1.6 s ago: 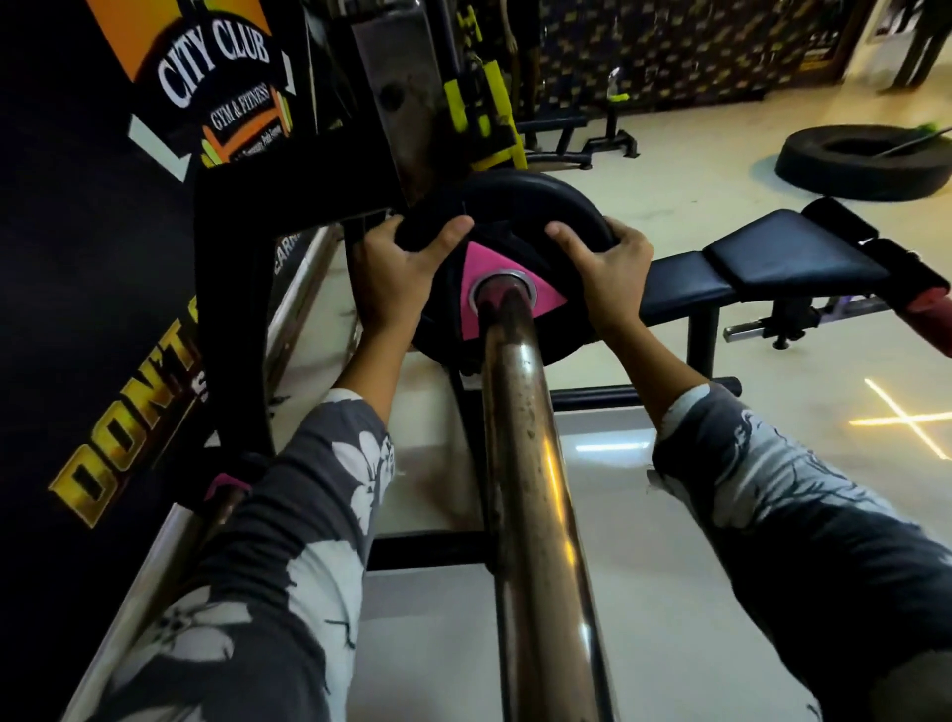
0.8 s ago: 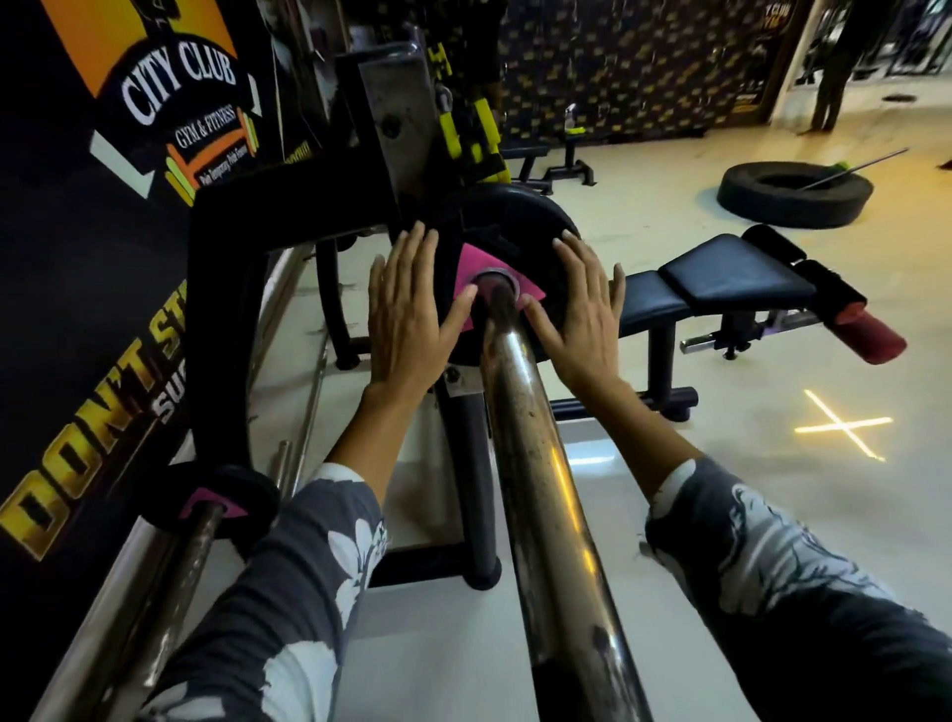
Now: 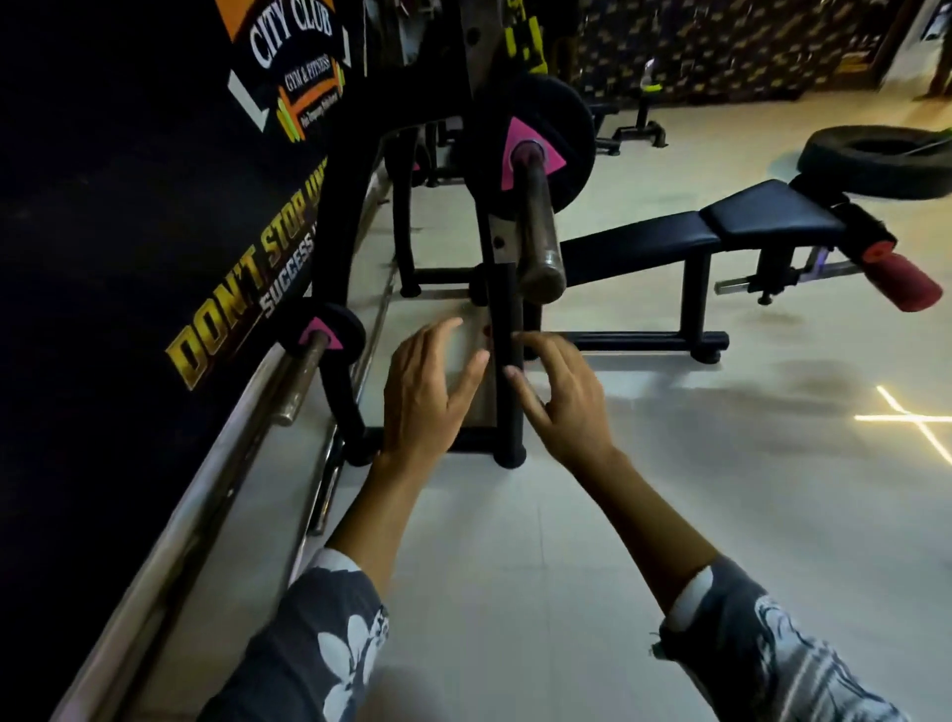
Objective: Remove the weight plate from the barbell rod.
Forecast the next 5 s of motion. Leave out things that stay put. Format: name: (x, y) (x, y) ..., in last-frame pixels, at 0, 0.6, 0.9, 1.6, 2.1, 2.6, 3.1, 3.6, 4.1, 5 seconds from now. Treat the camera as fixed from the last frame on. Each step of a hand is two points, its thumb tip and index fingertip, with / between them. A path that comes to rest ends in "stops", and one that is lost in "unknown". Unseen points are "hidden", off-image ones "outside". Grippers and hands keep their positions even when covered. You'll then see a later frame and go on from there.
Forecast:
black weight plate with pink triangle: (321, 333) (321, 333) (321, 333) (314, 345) (247, 453) (349, 408) (540, 296) (542, 225) (534, 160) (532, 158)
left hand: (484, 349)/(460, 323) (258, 375)/(259, 381) (274, 351)/(269, 353) (297, 334)/(289, 330) (213, 428)/(208, 442) (302, 375)/(289, 364) (508, 240)/(474, 260) (519, 176)/(497, 186) (506, 114)/(475, 95) (512, 176)/(493, 154)
right hand: (505, 364)/(512, 338) (298, 371)/(313, 361) (315, 333)/(331, 319) (324, 342)/(336, 336) (259, 433)/(276, 429) (371, 377)/(400, 370) (597, 240)/(611, 260) (584, 169)/(591, 183) (563, 113)/(590, 103) (566, 173)/(592, 142)

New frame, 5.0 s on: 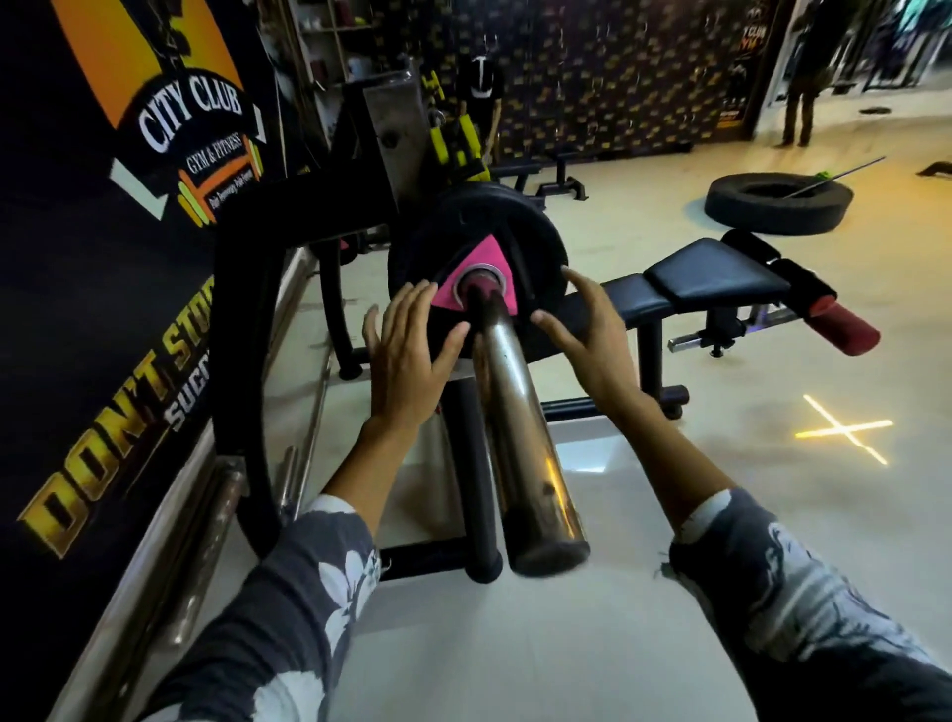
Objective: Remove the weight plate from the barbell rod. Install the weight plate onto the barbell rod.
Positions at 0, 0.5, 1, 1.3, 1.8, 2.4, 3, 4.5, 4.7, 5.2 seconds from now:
left hand: (463, 323)/(432, 289) (569, 665)/(532, 581) (723, 717)/(697, 697) outside outside outside outside (737, 160)/(731, 165) (703, 152)/(698, 158) (616, 143)/(612, 148)
right hand: (535, 314)/(561, 269) (645, 627)/(648, 541) outside/(770, 699) outside outside outside outside (742, 155)/(740, 160) (706, 149)/(704, 154) (617, 140)/(615, 144)

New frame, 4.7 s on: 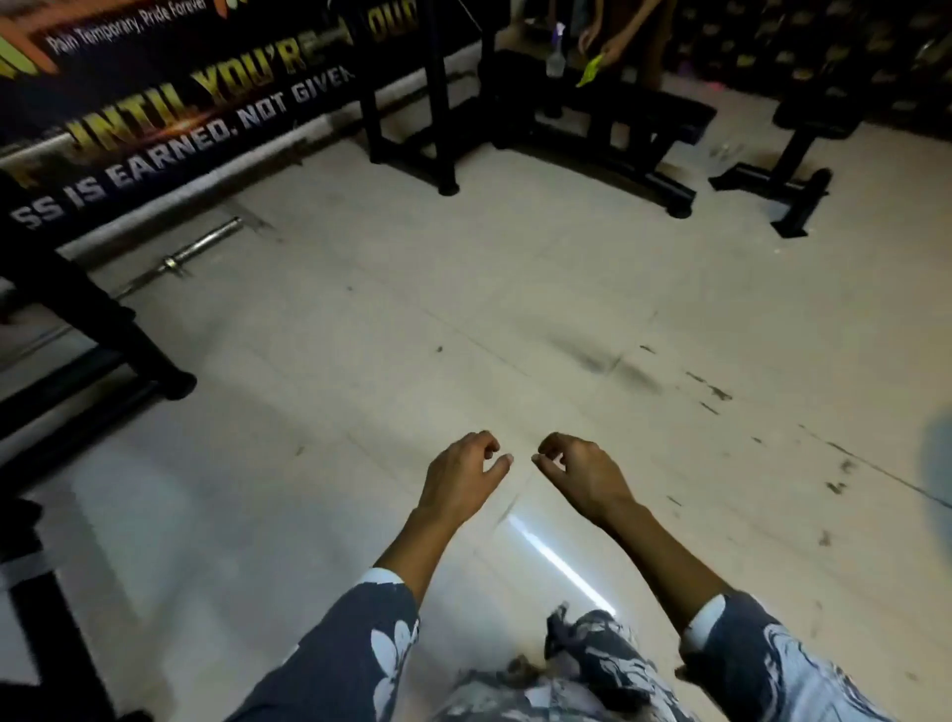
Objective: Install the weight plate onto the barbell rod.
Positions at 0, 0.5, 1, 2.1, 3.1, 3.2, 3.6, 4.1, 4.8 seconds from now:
black weight plate with pink triangle: hidden hidden outside outside outside outside outside (25, 167) (130, 106)
left hand: (509, 454)/(494, 451) (461, 214)/(451, 222) (365, 116)/(360, 124) (159, 80)/(156, 89) outside outside outside (8, 135)/(2, 147) (106, 72)/(116, 90)
right hand: (536, 453)/(541, 454) (476, 207)/(479, 215) (375, 108)/(379, 115) (165, 75)/(169, 81) outside outside outside (1, 125)/outside (107, 70)/(106, 78)

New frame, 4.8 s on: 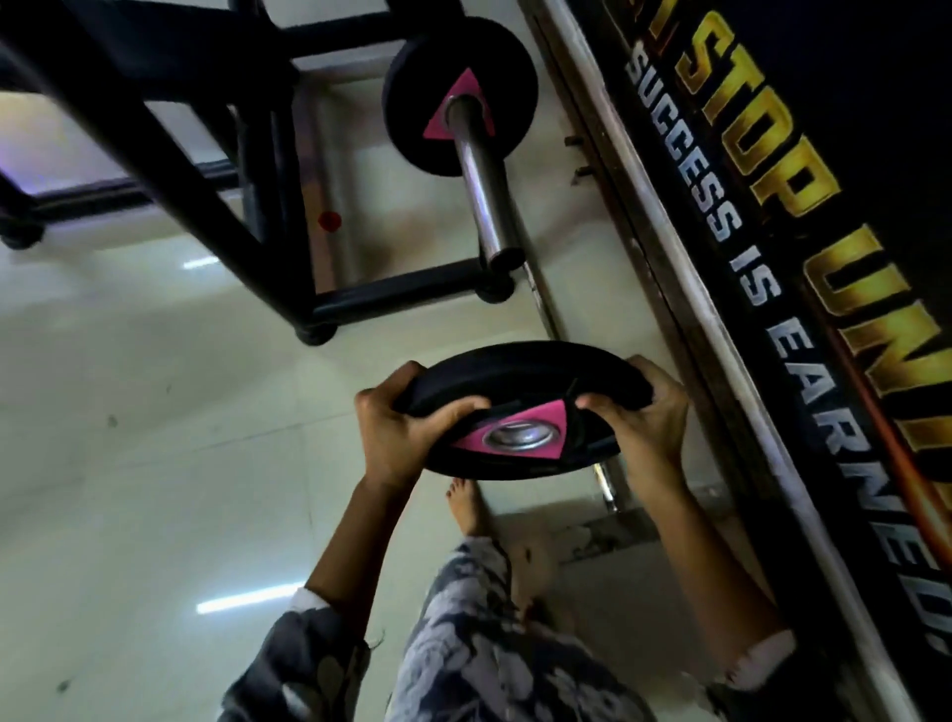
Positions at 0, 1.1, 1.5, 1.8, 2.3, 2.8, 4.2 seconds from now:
black weight plate with pink triangle: (522, 414) hidden hidden outside outside outside outside

